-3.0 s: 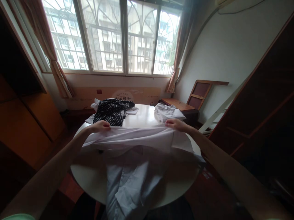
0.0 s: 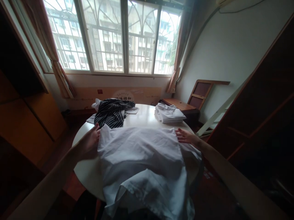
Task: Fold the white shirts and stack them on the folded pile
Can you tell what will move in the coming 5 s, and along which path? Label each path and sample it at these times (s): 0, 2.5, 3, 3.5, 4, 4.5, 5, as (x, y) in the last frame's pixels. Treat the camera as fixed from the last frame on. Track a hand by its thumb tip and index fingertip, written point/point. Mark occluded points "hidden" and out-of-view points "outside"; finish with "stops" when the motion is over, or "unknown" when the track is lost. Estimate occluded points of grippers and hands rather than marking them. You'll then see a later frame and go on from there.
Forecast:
white long-sleeved shirt: (143, 162) (142, 168) (142, 169) (140, 169) (140, 169) (140, 165) (140, 165)
left hand: (102, 127)/(106, 127) (101, 142)/(99, 148) (120, 130)/(118, 131) (120, 144)/(120, 145) (131, 141)/(127, 142) (134, 123)/(130, 123) (122, 137)/(119, 137)
right hand: (176, 130)/(176, 134) (182, 138)/(185, 143) (167, 132)/(169, 132) (169, 150)/(167, 148) (160, 145)/(159, 146) (155, 137)/(157, 140) (164, 141)/(165, 141)

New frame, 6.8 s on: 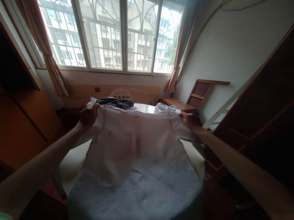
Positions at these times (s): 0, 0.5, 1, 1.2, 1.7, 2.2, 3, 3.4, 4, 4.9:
white long-sleeved shirt: (138, 160) (138, 163) (137, 163) (135, 156) (137, 161) (137, 164) (136, 165) (137, 167) stops
left hand: (98, 108)/(98, 107) (106, 117)/(107, 117) (127, 125)/(129, 124) (129, 116)/(126, 110) (136, 128)/(133, 124) (113, 128)/(109, 124) (95, 131)/(93, 139) (95, 138)/(94, 145) (94, 134)/(93, 136) (96, 143)/(94, 147)
right hand: (181, 116)/(182, 116) (170, 124)/(170, 123) (146, 127)/(144, 123) (146, 116)/(148, 110) (142, 130)/(142, 126) (164, 132)/(166, 128) (187, 134)/(186, 141) (176, 140)/(177, 145) (178, 135)/(176, 136) (182, 143)/(182, 148)

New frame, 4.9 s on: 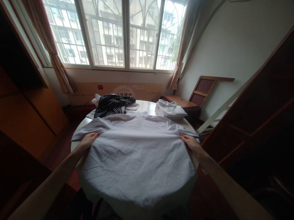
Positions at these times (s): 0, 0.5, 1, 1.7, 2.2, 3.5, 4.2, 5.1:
white long-sleeved shirt: (139, 156) (140, 157) (140, 157) (143, 158) (142, 158) (143, 156) (141, 148) (138, 155)
left hand: (102, 134)/(100, 138) (101, 136)/(99, 140) (100, 136)/(97, 140) (102, 146)/(98, 149) (99, 144)/(96, 142) unknown

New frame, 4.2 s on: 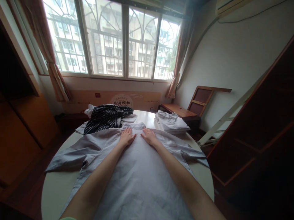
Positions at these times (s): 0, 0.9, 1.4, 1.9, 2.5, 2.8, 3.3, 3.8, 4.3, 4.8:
white long-sleeved shirt: (137, 171) (134, 181) (128, 183) (129, 183) (131, 187) (131, 183) (132, 185) (133, 190) (131, 197) (132, 197)
left hand: (135, 134)/(131, 129) (121, 139)/(121, 134) (85, 145)/(85, 141) (64, 149)/(56, 161) (129, 145)/(131, 133) (108, 152)/(110, 144) (108, 155)/(109, 147) (106, 153)/(109, 148) (92, 163)/(95, 163) (83, 167)/(85, 165)
right hand: (141, 134)/(142, 130) (145, 140)/(147, 135) unknown

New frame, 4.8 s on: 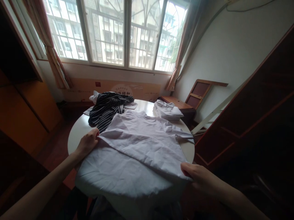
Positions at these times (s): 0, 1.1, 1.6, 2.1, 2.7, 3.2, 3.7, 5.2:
left hand: (97, 138)/(98, 137) (95, 140)/(98, 138) (115, 118)/(120, 118) (117, 117)/(116, 116) (106, 140)/(110, 129) (95, 143)/(97, 144) (120, 131)/(120, 126) (130, 132)/(130, 124)
right hand: (192, 181)/(190, 180) (191, 176)/(193, 173) unknown

